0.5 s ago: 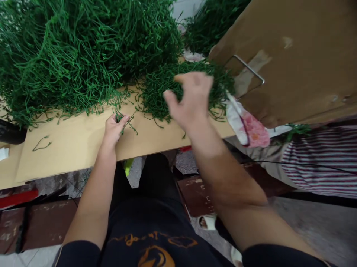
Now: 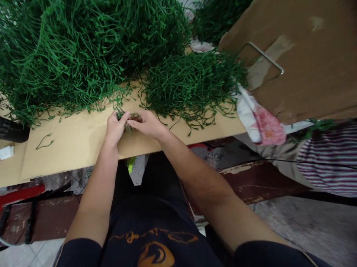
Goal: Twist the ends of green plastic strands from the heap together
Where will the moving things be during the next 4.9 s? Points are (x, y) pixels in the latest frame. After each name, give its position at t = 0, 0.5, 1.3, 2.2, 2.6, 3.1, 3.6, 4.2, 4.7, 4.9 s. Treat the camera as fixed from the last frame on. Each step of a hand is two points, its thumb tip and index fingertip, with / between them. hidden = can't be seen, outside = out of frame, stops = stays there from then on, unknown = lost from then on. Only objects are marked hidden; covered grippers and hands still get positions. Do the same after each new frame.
small bunch of green plastic strands: (124, 119) (126, 120) (121, 120) (124, 118) (128, 118) (125, 122) (124, 123) (131, 122) (131, 122) (127, 122)
green plastic strand: hidden (139, 115) (177, 49) hidden hidden hidden hidden hidden hidden hidden
left hand: (132, 111)/(126, 116) (134, 111)/(127, 117) (121, 105)/(125, 112) (119, 107)/(129, 109) (127, 109)/(130, 112) (124, 105)/(122, 115) (123, 105)/(122, 115) (136, 111)/(126, 122) (134, 112)/(127, 121) (132, 108)/(127, 118)
right hand: (126, 121)/(131, 123) (130, 117)/(138, 122) (181, 71)/(181, 89) (128, 115)/(130, 120) (131, 113)/(134, 118) (124, 111)/(131, 122) (126, 114)/(131, 124) (132, 121)/(139, 122) (135, 118)/(138, 124) (134, 121)/(133, 127)

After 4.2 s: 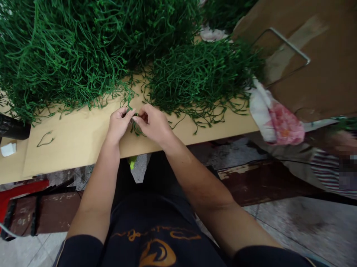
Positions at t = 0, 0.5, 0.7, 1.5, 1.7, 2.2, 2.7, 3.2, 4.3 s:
small bunch of green plastic strands: (132, 119) (132, 119) (128, 119) (117, 116) (114, 117) (121, 115) (124, 115) (119, 116) (129, 117)
left hand: (138, 107)/(127, 119) (136, 108)/(128, 118) (133, 104)/(128, 114) (112, 100)/(114, 108) (107, 98)/(110, 108) (116, 99)/(119, 107) (121, 100)/(124, 104) (116, 100)/(124, 103) (122, 100)/(121, 107)
right hand: (134, 118)/(141, 119) (137, 115)/(140, 122) (136, 118)/(135, 125) (156, 112)/(155, 121) (152, 124)/(153, 134) (214, 55)/(207, 66) (133, 112)/(136, 110) (119, 120)/(122, 115) (127, 125)/(134, 135)

